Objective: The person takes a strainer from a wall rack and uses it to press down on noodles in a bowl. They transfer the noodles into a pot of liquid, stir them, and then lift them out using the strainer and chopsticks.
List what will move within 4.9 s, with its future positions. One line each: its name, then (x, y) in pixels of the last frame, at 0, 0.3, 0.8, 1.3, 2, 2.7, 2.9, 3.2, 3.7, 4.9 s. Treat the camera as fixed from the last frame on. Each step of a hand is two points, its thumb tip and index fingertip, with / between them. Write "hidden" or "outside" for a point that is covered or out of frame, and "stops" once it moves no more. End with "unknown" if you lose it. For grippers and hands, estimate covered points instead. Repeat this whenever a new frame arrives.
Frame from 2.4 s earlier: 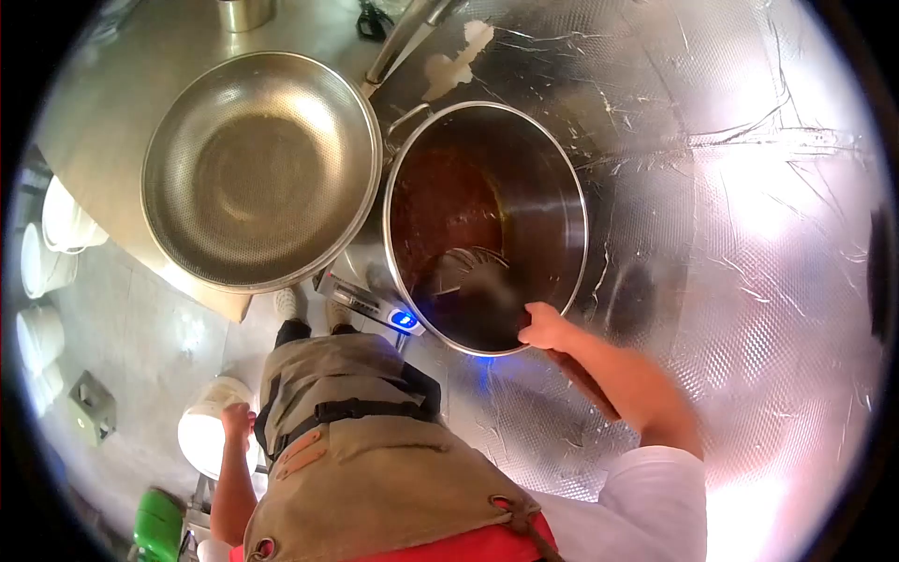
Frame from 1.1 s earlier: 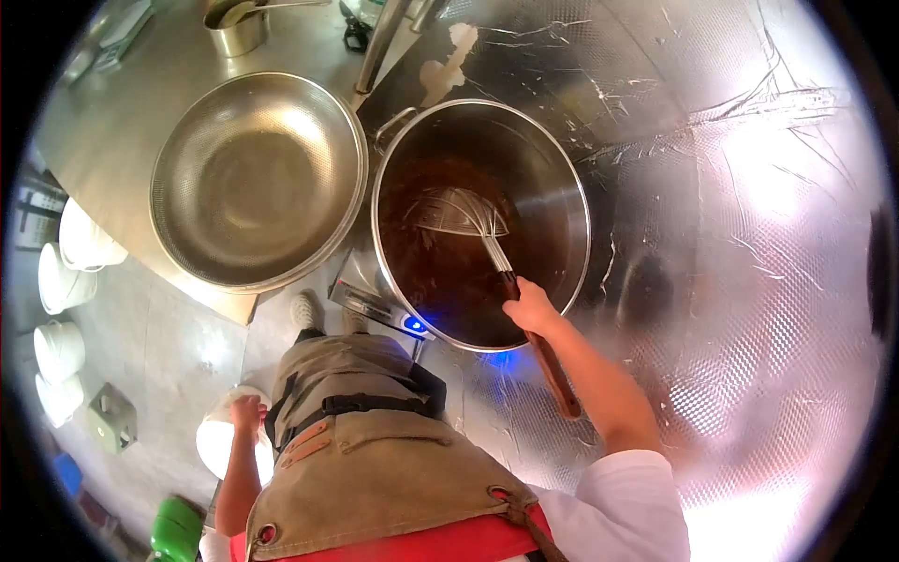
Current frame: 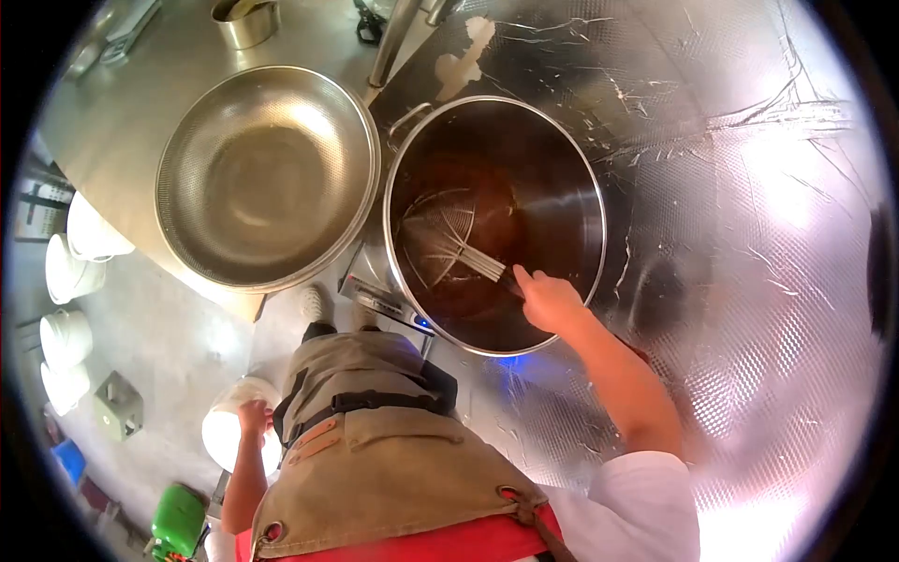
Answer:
wire skimmer strainer with wooden handle: (475, 259) (539, 252) (525, 244) (501, 296) (540, 243) (540, 232) (517, 215) (479, 234) (528, 206) (530, 298)
bunch of orange-brown noodles: hidden hidden hidden (452, 262) (440, 195) hidden hidden hidden (482, 237) (466, 215)
left hand: (262, 400)/(267, 402) (267, 390)/(271, 391) (260, 411)/(264, 412) (269, 405)/(271, 407) (376, 320)/(372, 322) (374, 316)/(371, 318) (361, 317)/(360, 318) (318, 328)/(317, 328) (220, 309)/(229, 321) (241, 288)/(224, 278)
right hand: (531, 302)/(527, 272) (596, 311)/(598, 294) (534, 294)/(540, 302) (533, 317)/(511, 322) (543, 337)/(548, 325) (529, 323)/(537, 309) (518, 292)/(528, 278) (512, 304)/(519, 287) (549, 284)/(558, 271) (577, 357)/(541, 349)

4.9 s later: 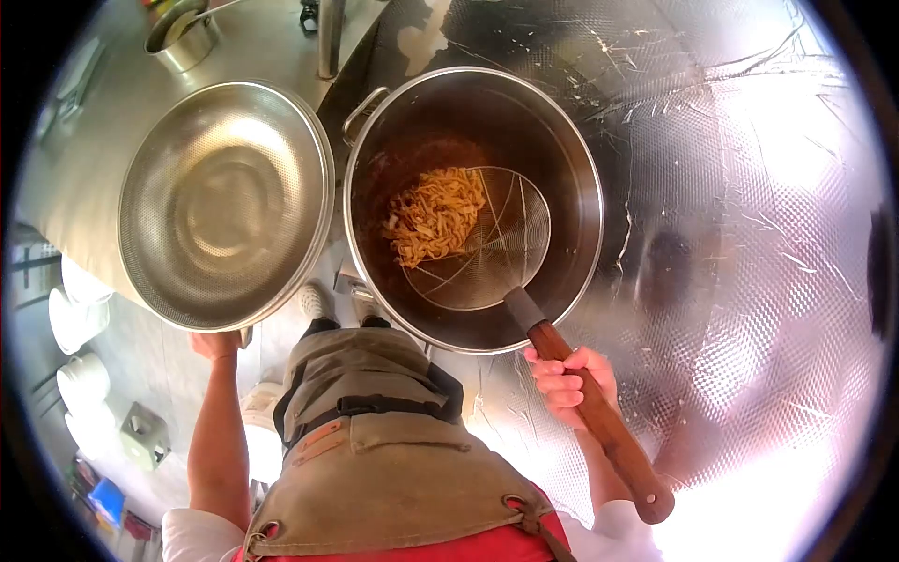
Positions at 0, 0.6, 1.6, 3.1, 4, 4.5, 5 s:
wire skimmer strainer with wooden handle: (517, 301) (562, 269) (528, 238) (512, 203) (540, 234) (507, 258) (445, 247)
bunch of orange-brown noodles: (434, 215) (408, 228) hidden hidden (427, 213) hidden hidden
right hand: (574, 362)/(533, 356) (600, 375)/(585, 354) (532, 330)/(534, 317) (538, 261)/(546, 263) (574, 318)/(578, 320) (531, 302)/(535, 302) (466, 285)/(474, 287)

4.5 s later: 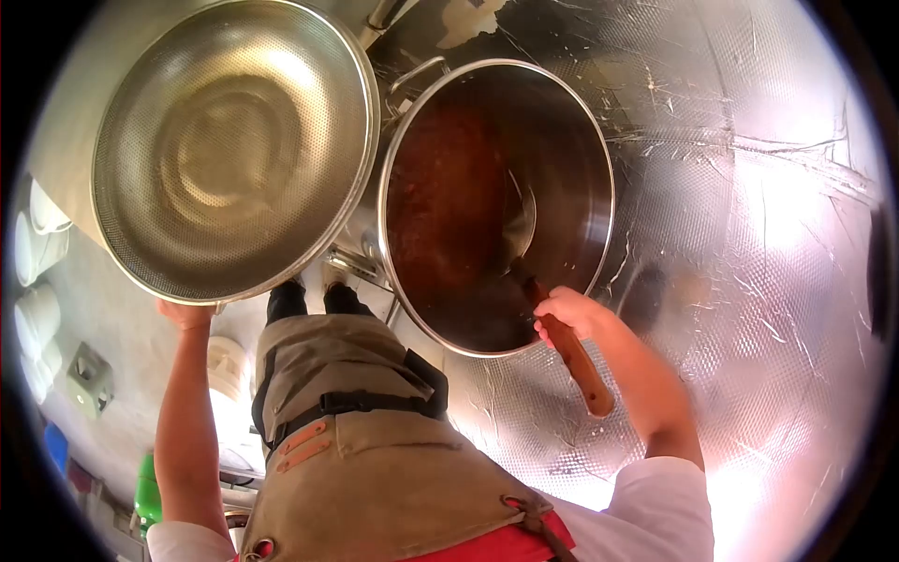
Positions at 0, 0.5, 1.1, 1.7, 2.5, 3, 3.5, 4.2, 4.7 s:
wire skimmer strainer with wooden handle: (520, 264) (455, 238) (508, 252) (489, 241) (509, 230) (466, 248) (473, 234) (505, 245) (468, 233)
bunch of orange-brown noodles: hidden hidden (479, 172) (461, 177) (436, 184) (417, 183) (442, 185) (444, 186) (453, 183)
right hand: (535, 313)/(537, 313) (469, 281)/(477, 285) (530, 303)/(543, 303) (504, 284)/(509, 285) (537, 281)/(549, 274) (502, 292)/(504, 286) (487, 272)/(494, 273) (521, 280)/(528, 276) (478, 271)/(485, 272)

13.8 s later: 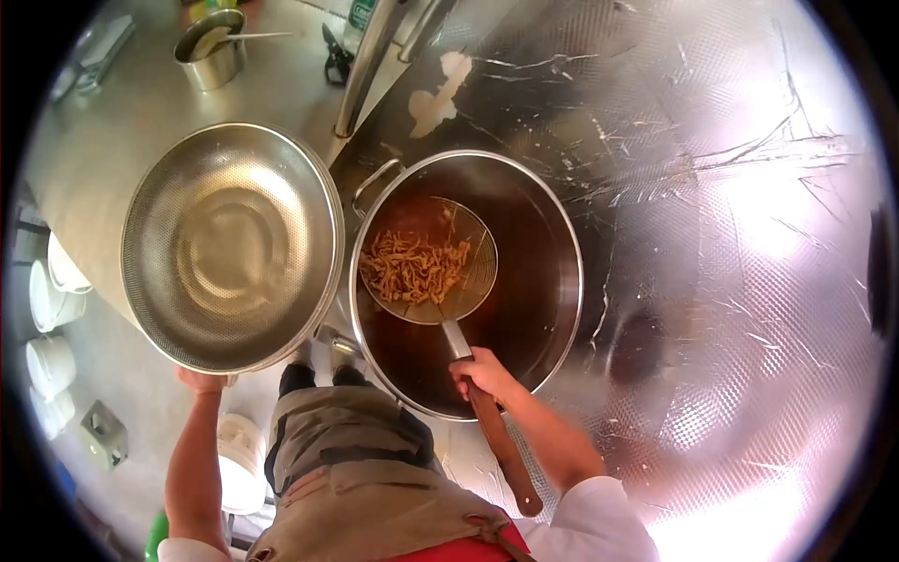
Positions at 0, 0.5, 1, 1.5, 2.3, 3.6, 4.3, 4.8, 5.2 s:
wire skimmer strainer with wooden handle: (451, 329) (489, 358) (469, 393) (457, 408) (479, 397) (488, 395) (480, 367) (482, 369) (457, 356)
bunch of orange-brown noodles: (414, 267) (460, 260) (465, 306) (455, 352) (492, 325) (481, 318) (447, 298) (456, 311) (439, 318)
right hand: (451, 366)/(460, 372) (487, 398)/(492, 406) (461, 425)/(464, 438) (454, 434)/(458, 444) (470, 432)/(473, 447) (481, 437)/(486, 440) (487, 409)/(494, 411) (490, 402)/(495, 407) (464, 368)/(469, 374)

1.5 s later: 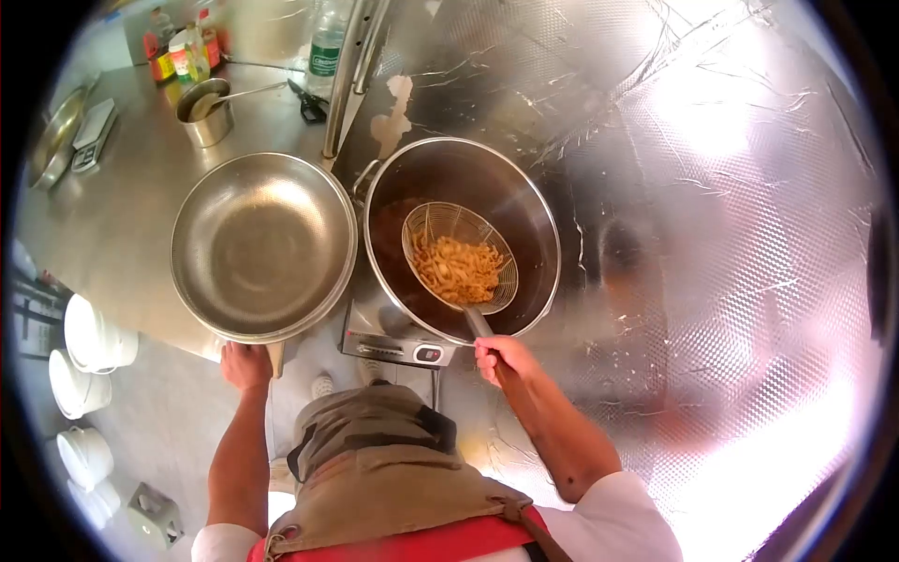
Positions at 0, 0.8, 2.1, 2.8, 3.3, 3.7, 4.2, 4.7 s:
wire skimmer strainer with wooden handle: (475, 318) (488, 300) (499, 311) (486, 293) (488, 294) (466, 298) (466, 263) (449, 229)
bunch of orange-brown noodles: (458, 270) (478, 238) (472, 250) (442, 247) (453, 255) (442, 272) (437, 266) (424, 241)
right hand: (479, 343)/(486, 351) (491, 332)/(498, 347) (506, 348)/(511, 351) (503, 325)/(510, 326) (503, 318)/(509, 322) (475, 306)/(480, 309) (479, 277)/(486, 275) (480, 224)/(480, 224)

